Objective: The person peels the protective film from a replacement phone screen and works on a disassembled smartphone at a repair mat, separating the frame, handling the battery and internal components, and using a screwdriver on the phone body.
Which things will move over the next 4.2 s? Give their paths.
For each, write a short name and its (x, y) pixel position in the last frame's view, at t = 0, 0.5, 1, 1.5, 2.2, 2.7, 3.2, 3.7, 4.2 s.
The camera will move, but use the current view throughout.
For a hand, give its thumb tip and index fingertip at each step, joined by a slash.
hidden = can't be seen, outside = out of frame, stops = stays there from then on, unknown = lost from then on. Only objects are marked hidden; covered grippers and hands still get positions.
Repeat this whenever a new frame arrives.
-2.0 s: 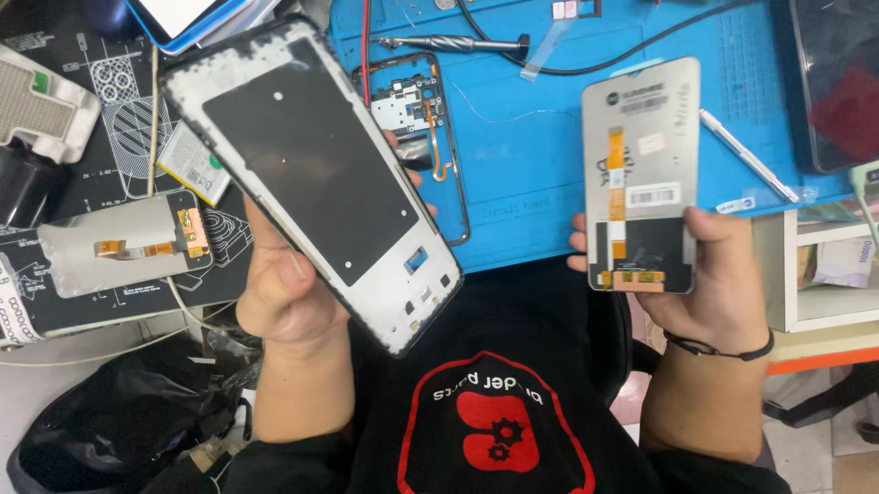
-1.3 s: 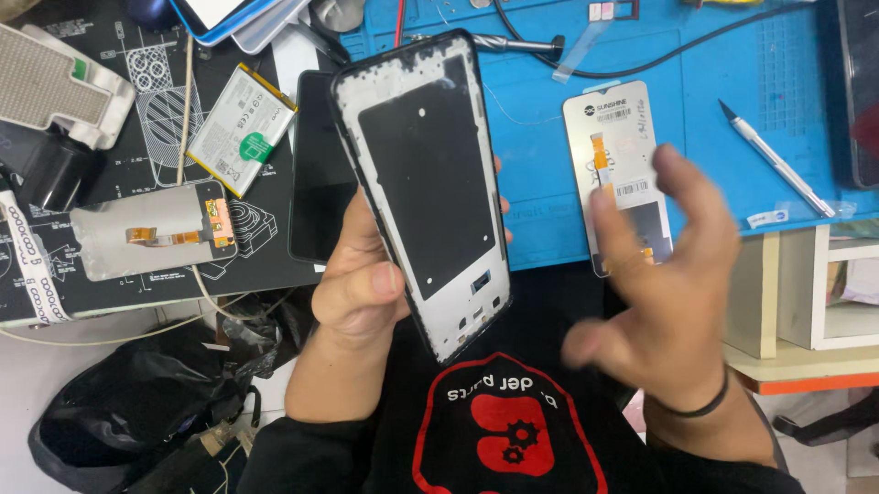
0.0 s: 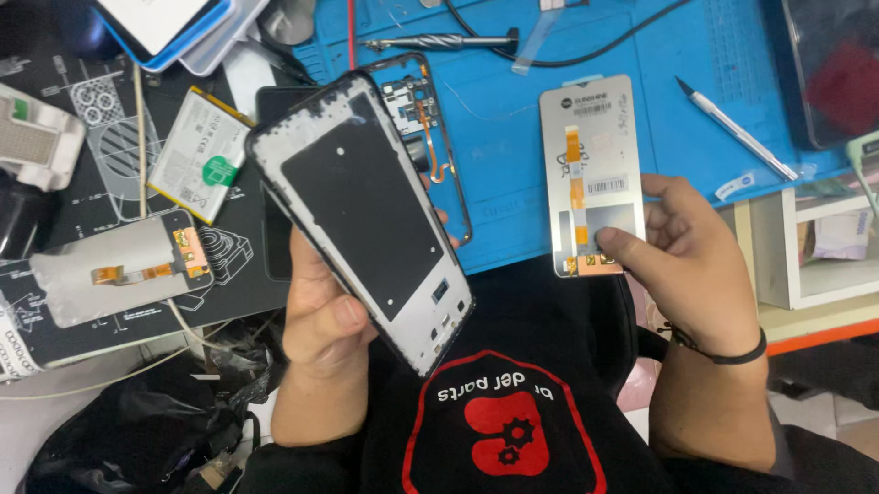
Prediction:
smartphone body (mid-frame with mainboard): (365, 220) (331, 215) (371, 189) (376, 193) (405, 205) (452, 219) (434, 238) (432, 245) (444, 252)
Sunshine replacement screen: (593, 176) (636, 137) (691, 111) (528, 223) (510, 228) (513, 220) (484, 232) (467, 244) (474, 248)
left hand: (358, 310)/(360, 181) (312, 295)/(302, 152) (394, 277)/(341, 147) (422, 299)/(362, 192) (449, 308)/(387, 193) (486, 324)/(416, 191) (481, 345)/(420, 214) (480, 345)/(414, 214) (486, 347)/(439, 218)
right hand: (606, 235)/(621, 188) (668, 205)/(626, 145) (724, 179)/(640, 125) (549, 321)/(556, 193) (543, 327)/(542, 195) (533, 325)/(535, 191) (510, 337)/(499, 233) (500, 342)/(490, 242) (506, 343)/(499, 244)

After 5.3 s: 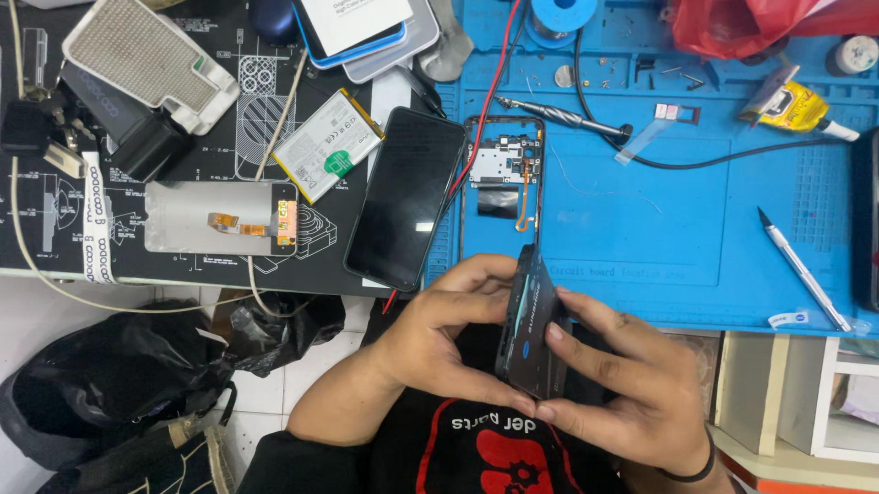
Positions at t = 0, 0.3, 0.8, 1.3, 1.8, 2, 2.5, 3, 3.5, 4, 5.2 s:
smartphone body (mid-frame with mainboard): (516, 327) (518, 334) (520, 328) (504, 287) (487, 246) (493, 249) (500, 254) (503, 253) (521, 260) (571, 308) (608, 327)
Sunshine replacement screen: (536, 329) (537, 335) (540, 334) (515, 282) (492, 236) (498, 241) (505, 248) (509, 250) (526, 255) (579, 304) (616, 325)
left hand: (521, 410)/(533, 308) (521, 413)/(538, 319) (531, 425)/(540, 318) (526, 383)/(503, 243) (512, 278)/(423, 172) (523, 288)/(429, 181) (532, 293)/(436, 185) (457, 249)/(480, 190) (512, 277)/(478, 182) (585, 353)/(541, 215) (607, 388)/(598, 258)
right hand: (541, 412)/(556, 331) (539, 417)/(556, 337) (551, 435)/(563, 340) (552, 426)/(550, 294) (563, 330)/(600, 305) (571, 335)/(608, 316) (578, 346)/(620, 330) (577, 311)/(611, 288) (611, 329)/(607, 306) (617, 333)/(591, 264) (630, 342)/(616, 277)

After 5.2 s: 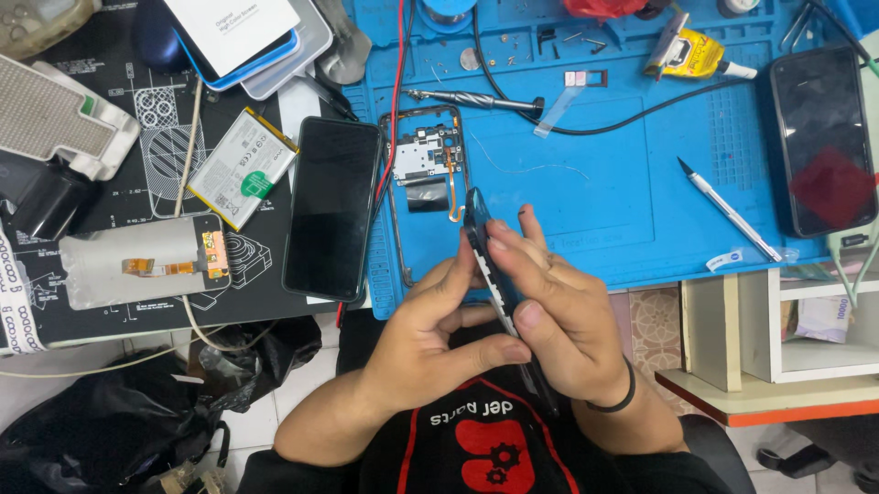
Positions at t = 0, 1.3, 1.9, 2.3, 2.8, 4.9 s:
smartphone body (mid-frame with mainboard): (501, 295) (518, 294) (521, 272) (519, 270) (492, 322) (491, 257)
Sunshine replacement screen: (508, 292) (524, 289) (528, 269) (526, 267) (496, 319) (494, 253)
left hand: (517, 354)/(476, 231) (508, 354)/(479, 236) (524, 337)/(493, 221) (524, 339)/(500, 224) (462, 380)/(478, 270) (484, 300)/(424, 170)
right hand: (524, 306)/(500, 246) (622, 339)/(515, 246) (676, 396)/(516, 235) (686, 403)/(511, 233) (502, 359)/(495, 279) unknown

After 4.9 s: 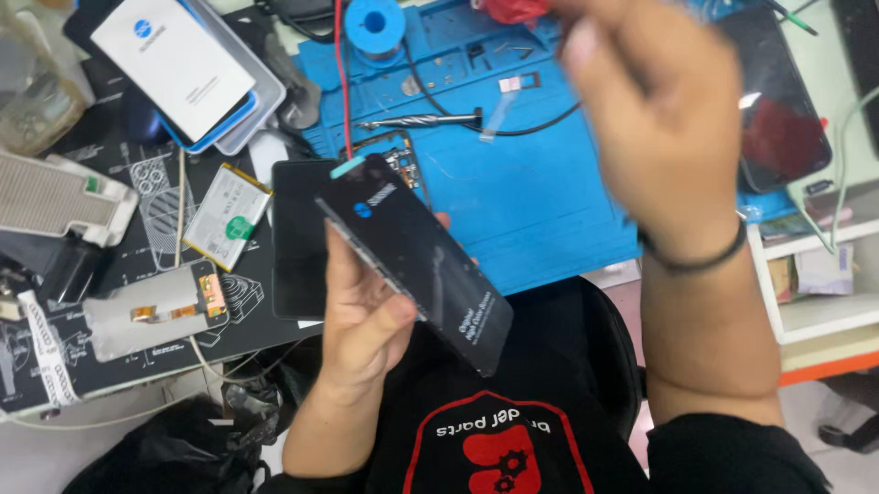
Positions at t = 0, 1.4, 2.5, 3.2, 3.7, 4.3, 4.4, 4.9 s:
smartphone body (mid-frame with mainboard): (415, 266) (441, 287) (378, 235) (350, 249) (345, 269) (345, 275) (349, 274) (377, 278)
Sunshine replacement screen: (418, 262) (446, 282) (376, 241) (349, 257) (341, 275) (343, 281) (348, 280) (379, 285)
left hand: (411, 306)/(343, 199) (448, 340)/(402, 226) (387, 260)/(303, 191) (355, 257)/(293, 205) (332, 279)/(252, 218) (378, 299)/(288, 236) (372, 299)/(300, 237) (381, 296)/(332, 259)

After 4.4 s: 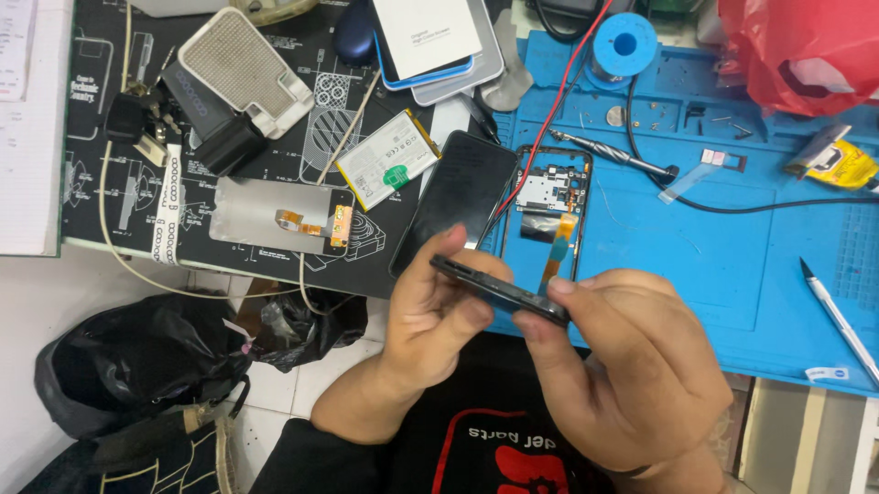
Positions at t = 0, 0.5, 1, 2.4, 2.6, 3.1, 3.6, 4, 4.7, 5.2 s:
smartphone body (mid-frame with mainboard): (501, 291) (529, 308) (547, 309) (516, 256) (479, 233) (459, 251) (448, 249) (476, 235) (456, 235) (461, 225)
Sunshine replacement screen: (499, 296) (527, 315) (547, 320) (516, 259) (479, 233) (450, 255) (438, 252) (470, 238) (445, 241) hidden
left hand: (492, 315)/(461, 232) (508, 319)/(492, 269) (521, 316)/(512, 251) (482, 248)/(467, 204) (442, 224)/(411, 178) (483, 277)/(375, 172) (477, 284)/(358, 176) (487, 279)/(382, 176) (463, 279)/(354, 177) (472, 282)/(404, 183)
right hand: (523, 309)/(563, 282) (559, 320)/(610, 299) (575, 297)/(626, 269) (583, 305)/(632, 251) (551, 300)/(576, 274) (532, 313)/(558, 298) (508, 307)/(540, 290) (537, 293)/(573, 276) (525, 309)/(570, 284) (533, 318)/(562, 301)

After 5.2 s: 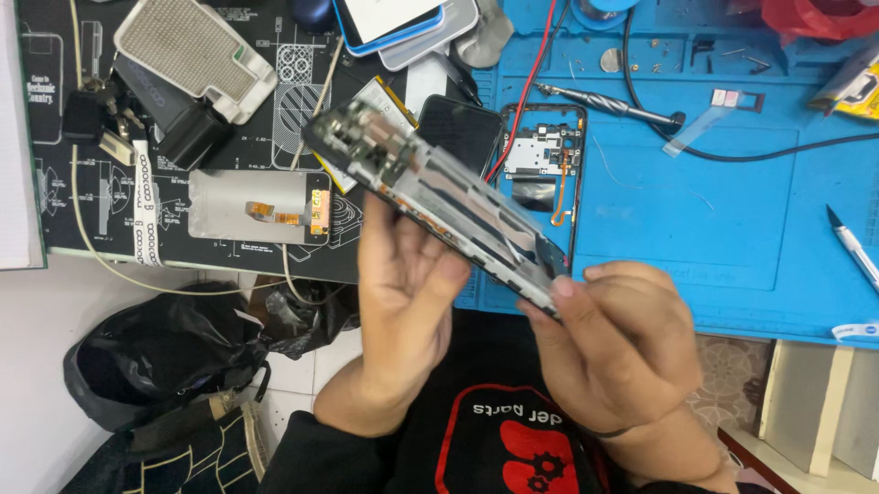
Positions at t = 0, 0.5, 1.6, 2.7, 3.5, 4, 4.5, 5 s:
smartphone body (mid-frame with mainboard): (442, 206) (472, 189) (540, 235) (574, 273) (554, 284) (245, 195) (215, 214) (213, 203)
white phone battery with green sticker: (368, 121) (368, 121) (368, 121) (368, 121) (368, 121) (368, 121) (361, 125) (333, 110)
left hand: (458, 267)/(379, 163) (468, 240)/(462, 191) (535, 324)/(550, 269) (541, 325)/(566, 243) (505, 324)/(521, 264) (231, 256)/(204, 204) (203, 269)/(166, 219) (198, 256)/(167, 204)
right hand: (529, 299)/(556, 283) (514, 288)/(533, 276) (524, 279)/(537, 262) (605, 259)/(663, 191) (571, 287)/(581, 194) (560, 203)/(571, 181) (370, 158)/(396, 60) (349, 97)/(348, 65)

